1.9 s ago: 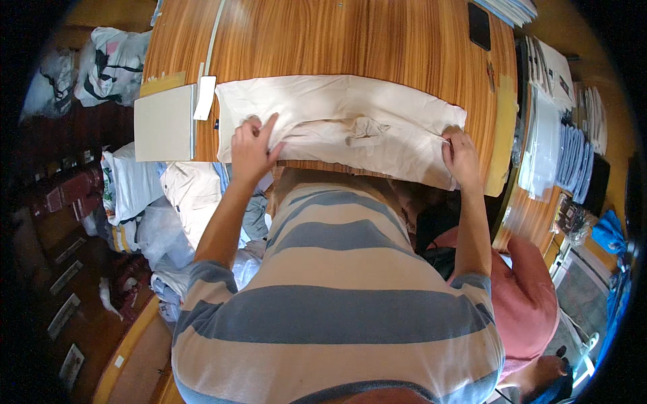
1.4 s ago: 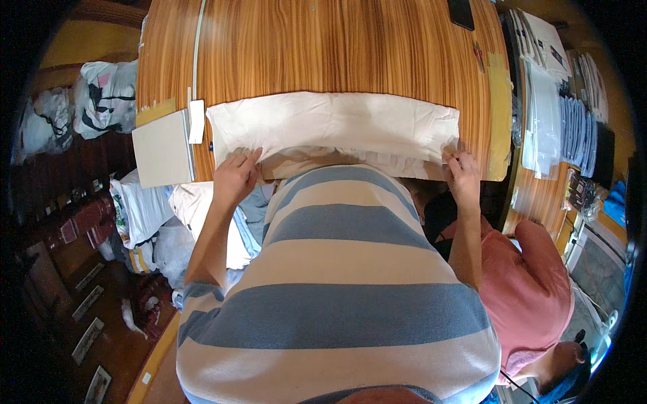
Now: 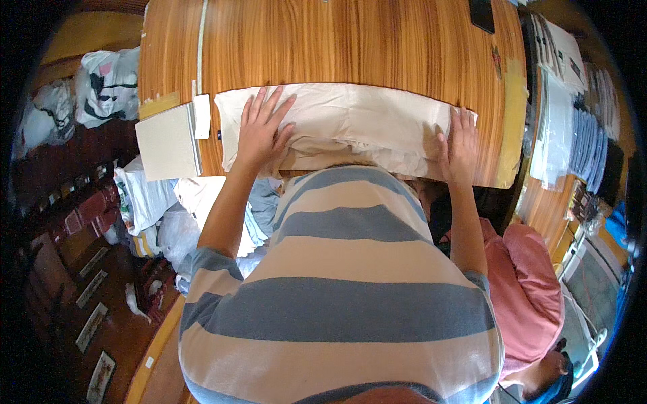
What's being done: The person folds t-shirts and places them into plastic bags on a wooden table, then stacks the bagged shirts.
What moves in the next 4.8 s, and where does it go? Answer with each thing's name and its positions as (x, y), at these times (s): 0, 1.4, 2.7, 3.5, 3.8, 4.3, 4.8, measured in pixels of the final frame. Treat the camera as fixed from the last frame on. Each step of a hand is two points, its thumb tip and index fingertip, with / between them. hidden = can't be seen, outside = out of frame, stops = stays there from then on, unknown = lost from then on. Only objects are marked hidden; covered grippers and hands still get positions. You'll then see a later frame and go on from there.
cream long-sleeve shirt: (349, 124) (319, 130) (344, 129) (331, 78) (340, 94) (318, 79) (318, 97)
left hand: (292, 128)/(292, 106) (257, 132)/(254, 118) (299, 128)/(292, 101) (395, 174)/(407, 141) (394, 186)/(407, 168) (306, 99)/(283, 81) (334, 174)/(357, 141)
right hand: (441, 132)/(455, 112) (380, 150)/(374, 153) (374, 122)/(384, 95) (425, 151)/(420, 120) (427, 180)/(421, 151) (348, 53)/(356, 46) (370, 96)/(373, 80)

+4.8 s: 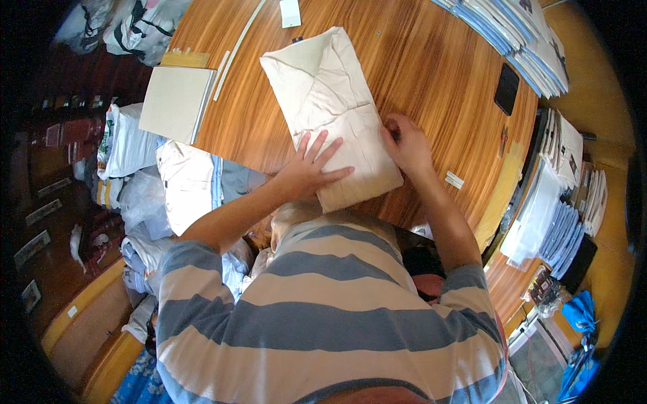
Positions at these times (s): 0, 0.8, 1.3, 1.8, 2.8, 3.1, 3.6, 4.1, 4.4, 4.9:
cream long-sleeve shirt: (334, 116) (317, 94) (373, 119) (370, 128) (350, 134) stops
left hand: (319, 194)/(353, 170) (300, 104)/(292, 84) (361, 96)/(342, 91) (355, 111)/(352, 108) (315, 133)/(304, 130) (304, 149)/(295, 152) (291, 148)/(298, 140) (288, 169)/(286, 163) (284, 178)/(281, 178) (342, 178)/(358, 144)
right hand: (382, 133)/(389, 119) (357, 92)/(367, 97) (412, 163)/(413, 166) (390, 148)/(394, 150) (375, 165)/(384, 167) (371, 178)/(378, 178) (375, 184)/(382, 177) (366, 201)/(373, 199) (367, 207)/(371, 206) (377, 192)/(386, 183)

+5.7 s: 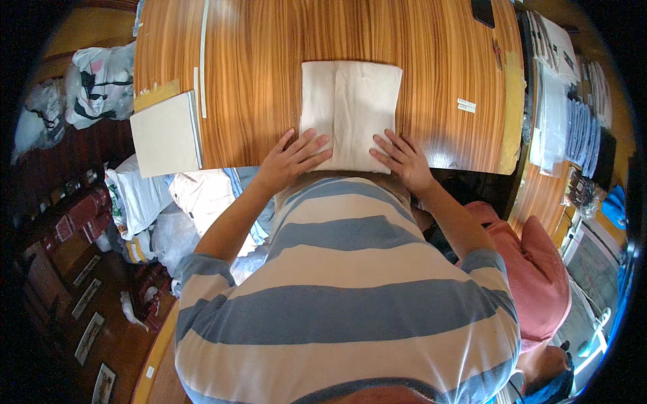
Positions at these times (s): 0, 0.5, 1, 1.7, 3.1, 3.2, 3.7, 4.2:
cream long-sleeve shirt: (349, 116) (369, 69) (366, 80) (366, 81) outside outside outside outside
cream long-sleeve shirt: (205, 202) (205, 202) (205, 202) (205, 202) (205, 202) (205, 202) (205, 202) (202, 237)
left hand: (308, 164)/(329, 149) (301, 72)/(315, 77) (291, 78)/(277, 78) (319, 52)/(313, 59) outside/(174, 5) (173, 2)/(161, 11) (295, 240)/(287, 233) (277, 294)/(271, 291)
right hand: (389, 168)/(374, 147) (384, 21)/(385, 17) (317, 120)/(312, 100) (318, 129)/(308, 123) outside outside (270, 192)/(266, 194) (192, 176)/(192, 173)

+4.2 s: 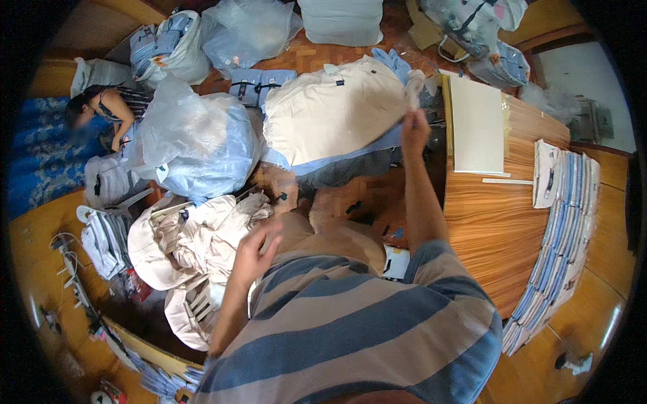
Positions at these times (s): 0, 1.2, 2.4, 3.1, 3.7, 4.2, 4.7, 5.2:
cream long-sleeve shirt: (334, 109) (283, 255) (489, 266) (466, 302) (458, 308) (473, 306) (487, 292) (476, 284)
left hand: (280, 239)/(279, 226) (145, 141)/(152, 128) (439, 213)/(438, 199) (454, 263)/(470, 261) (504, 251)/(506, 246) (495, 259)/(504, 258) (468, 236)/(488, 229) (462, 243)/(476, 231)
right hand: (404, 111)/(403, 108) (399, 297)/(407, 292) (435, 325)/(436, 326) (435, 341)/(441, 343) (457, 339)/(453, 344) (474, 309)/(483, 314) (462, 311)/(475, 311) (460, 316)/(465, 317)

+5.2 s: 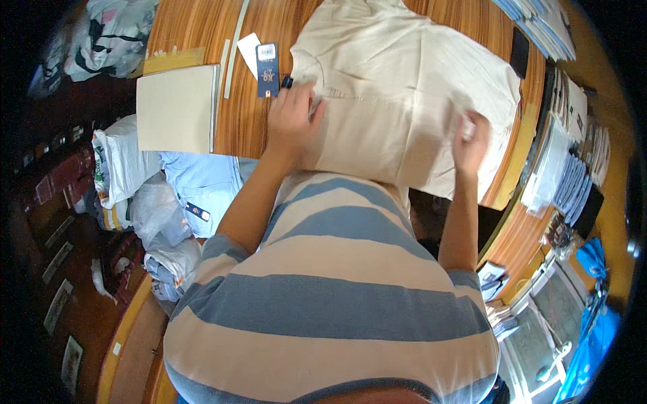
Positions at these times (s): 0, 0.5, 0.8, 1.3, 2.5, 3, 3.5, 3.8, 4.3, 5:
cream long-sleeve shirt: (396, 101) (396, 104) (397, 100) (399, 103) (398, 106) (402, 107) (405, 106) (401, 107) (392, 97) (425, 120)
left hand: (325, 109)/(313, 84) (329, 91)/(329, 78) (326, 84)/(329, 77) (328, 83)/(330, 79) (330, 89)/(329, 82) (331, 88)/(328, 78) (333, 85)/(329, 75) (298, 132)/(291, 134) (297, 151)/(293, 140) outside
right hand: (459, 119)/(466, 110) (344, 103)/(348, 94) (336, 103)/(343, 94) (338, 98)/(343, 92) (363, 100)/(370, 93) (365, 98)/(370, 91) (366, 94)/(371, 87) (407, 148)/(417, 135) (459, 192)/(455, 187) (566, 145)/(558, 133)

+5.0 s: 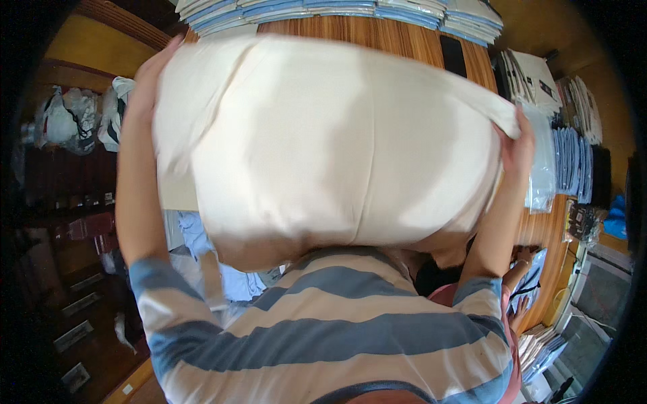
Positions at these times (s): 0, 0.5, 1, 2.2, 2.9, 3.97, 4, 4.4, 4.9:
cream long-sleeve shirt: (339, 146) (354, 106) (344, 159) (324, 118) (343, 149) (351, 131) (351, 131) (336, 129) (312, 144)
left hand: (173, 43)/(183, 40) (275, 179)/(260, 180) (217, 207)/(213, 197) (229, 207)/(235, 196) (251, 183)/(242, 161) (314, 74)/(314, 55) (314, 72)/(314, 53) (268, 170)/(254, 150) (274, 216)/(256, 197)
right hand: (522, 109)/(511, 105) (450, 160)/(467, 159) (508, 175)/(516, 166) (469, 159)/(477, 151) (459, 221)/(469, 217) (413, 84)/(432, 68) (412, 82)/(431, 66) (424, 153)/(441, 130) (350, 152)/(348, 129)

